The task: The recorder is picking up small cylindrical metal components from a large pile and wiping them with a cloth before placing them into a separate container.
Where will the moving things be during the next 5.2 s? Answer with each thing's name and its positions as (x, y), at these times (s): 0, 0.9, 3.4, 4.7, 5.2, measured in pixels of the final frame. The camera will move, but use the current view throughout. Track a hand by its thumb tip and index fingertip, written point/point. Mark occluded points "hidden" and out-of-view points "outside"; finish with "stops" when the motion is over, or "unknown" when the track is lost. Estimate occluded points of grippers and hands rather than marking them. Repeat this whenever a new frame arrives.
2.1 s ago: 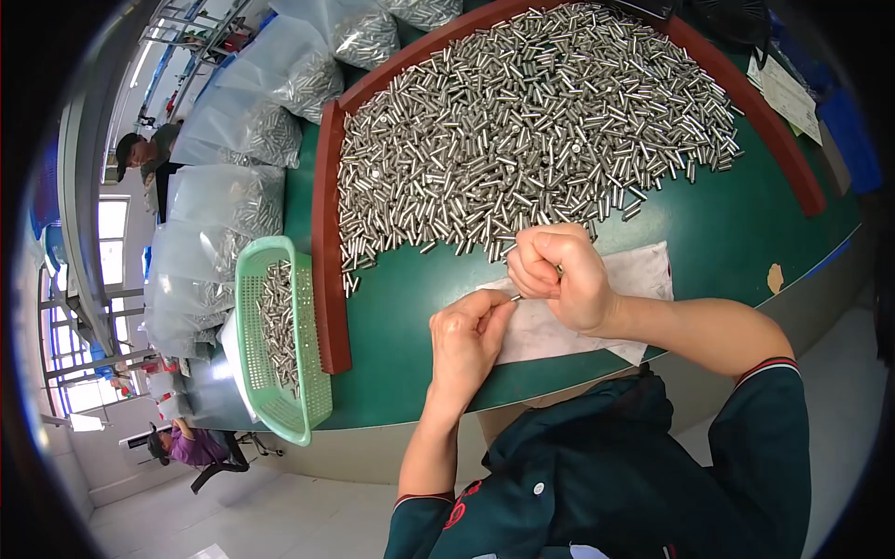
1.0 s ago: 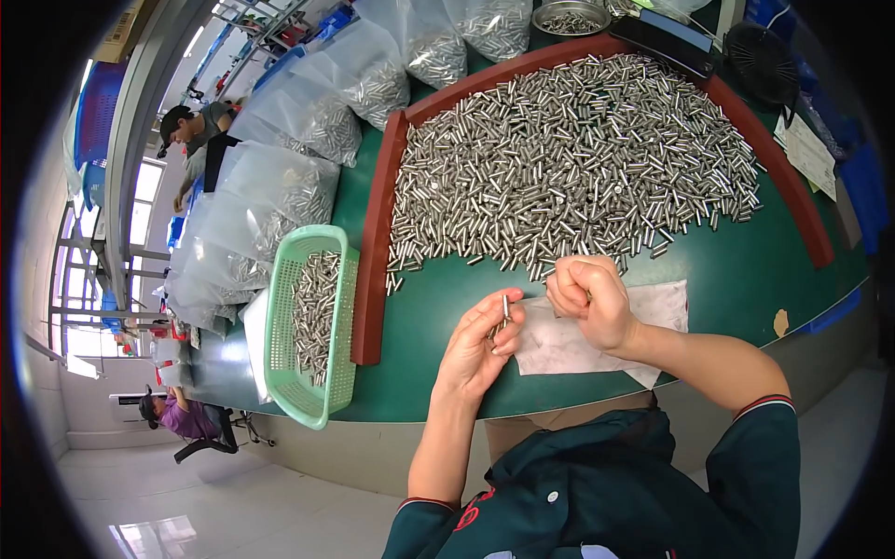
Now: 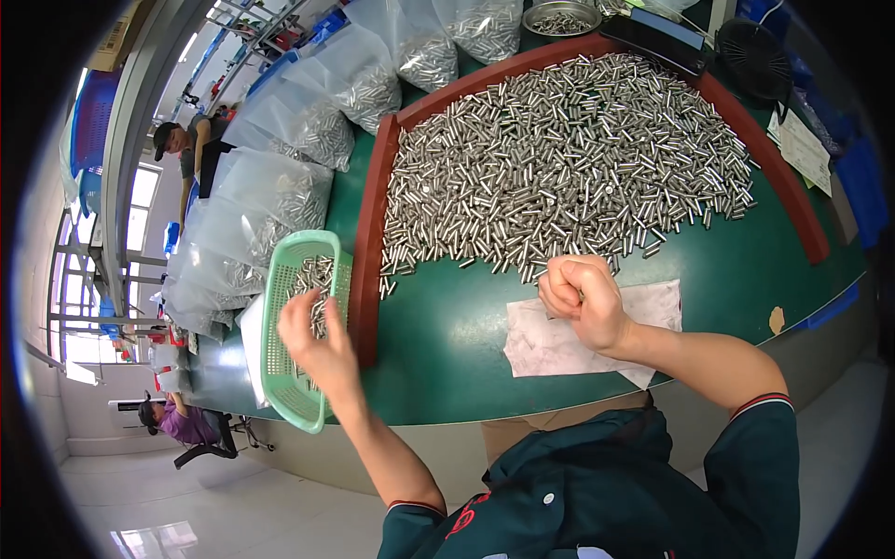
small steel pin: hidden hidden (506, 288) (534, 315) (537, 316)
left hand: (329, 302)/(313, 293) (516, 305)/(511, 296) (500, 297)/(504, 286) (525, 321)/(525, 317) (526, 322)/(526, 318)

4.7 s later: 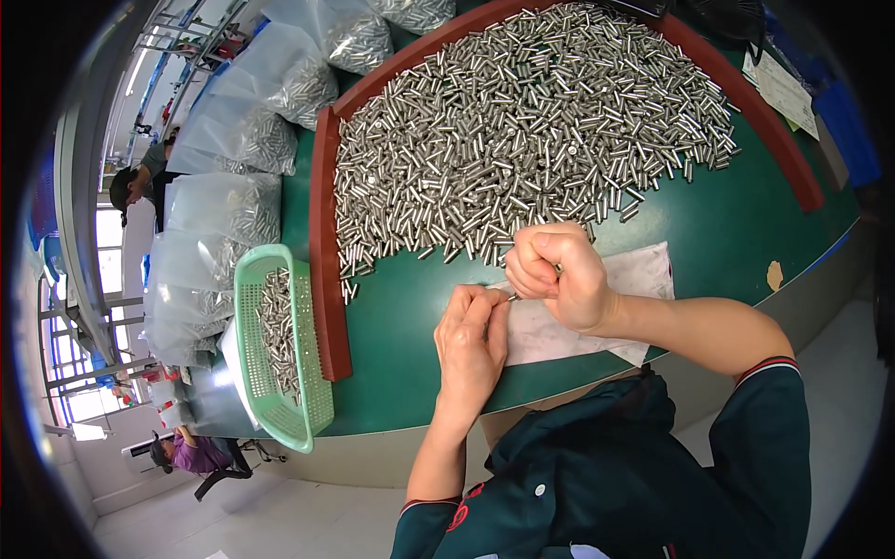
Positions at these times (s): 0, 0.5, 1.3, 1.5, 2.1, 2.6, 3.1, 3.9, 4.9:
small steel pin: hidden hidden hidden hidden hidden hidden hidden (451, 243) (452, 271)
left hand: (500, 306)/(499, 302) (501, 307)/(500, 303) (507, 306)/(503, 297) (485, 297)/(485, 290) (431, 274)/(435, 284) (449, 258)/(446, 260) (457, 282)/(463, 272) (452, 254)/(443, 243) (440, 275)/(441, 260)
right hand: (533, 239)/(556, 278) (531, 234)/(554, 273) (521, 260)/(546, 294) (524, 255)/(548, 289) stops

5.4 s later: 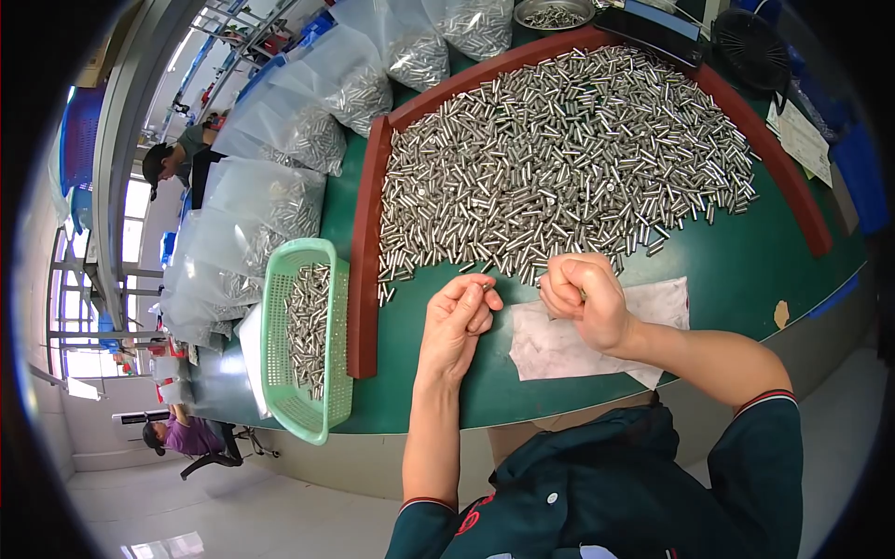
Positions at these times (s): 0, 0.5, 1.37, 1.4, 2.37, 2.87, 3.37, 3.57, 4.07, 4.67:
small steel pin: hidden hidden hidden hidden (480, 272) (480, 290) (496, 289) (524, 305) (539, 321) (539, 322)
left hand: (472, 286)/(487, 281) (460, 278)/(485, 287) (480, 284)/(484, 280) (480, 283)/(485, 279) (471, 270)/(466, 276) (471, 285)/(482, 291) (488, 292)/(498, 286) (519, 313)/(516, 308) (533, 328)/(526, 326) (532, 328)/(525, 325)

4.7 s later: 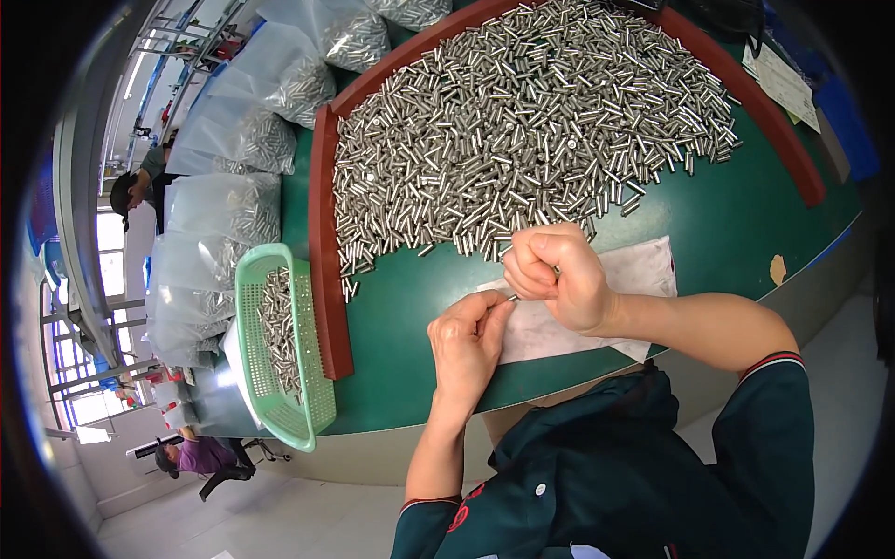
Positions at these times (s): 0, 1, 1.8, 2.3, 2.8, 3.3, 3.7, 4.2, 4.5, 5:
small steel pin: (510, 299) (476, 296) (459, 288) hidden hidden hidden hidden hidden hidden hidden
small steel pin: hidden hidden hidden hidden (441, 250) (460, 278) (510, 297) (511, 297) (511, 298) (488, 291)
left hand: (504, 306)/(495, 304) (468, 299)/(472, 303) (444, 283)/(464, 275) (377, 272)/(391, 275) (438, 256)/(431, 260) (451, 285)/(455, 283) (501, 303)/(498, 299) (502, 306)/(498, 303) (502, 307)/(498, 305) (480, 298)/(480, 298)

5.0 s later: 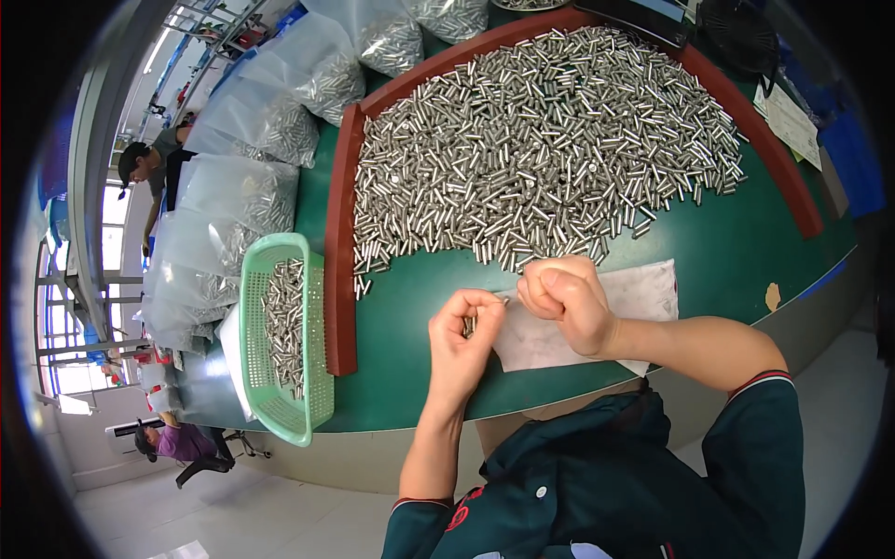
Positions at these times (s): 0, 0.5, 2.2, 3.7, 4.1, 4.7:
small steel pin: hidden hidden (487, 271) (524, 310) (525, 310) (468, 290)
left hand: (495, 305)/(494, 306) (477, 296)/(497, 289) (481, 277)/(483, 273) (518, 318)/(510, 317) (518, 318)/(510, 317) (455, 287)/(469, 289)

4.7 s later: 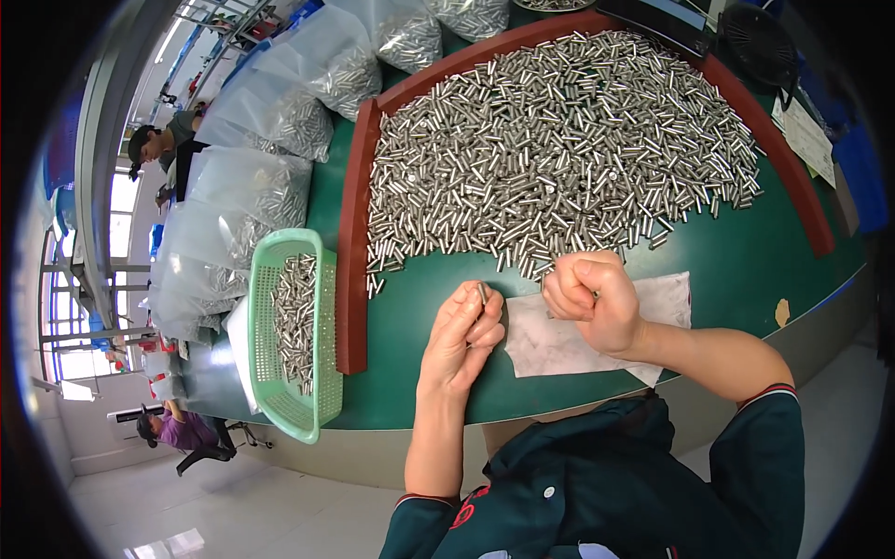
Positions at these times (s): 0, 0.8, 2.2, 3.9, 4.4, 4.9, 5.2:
small steel pin: hidden (503, 274) (483, 289) hidden hidden hidden hidden
left hand: (470, 290)/(483, 293) (495, 284)/(495, 274) (463, 278)/(488, 287) (468, 276)/(485, 272) (453, 269)/(482, 268) (261, 311)/(245, 307) (451, 262)/(452, 248)

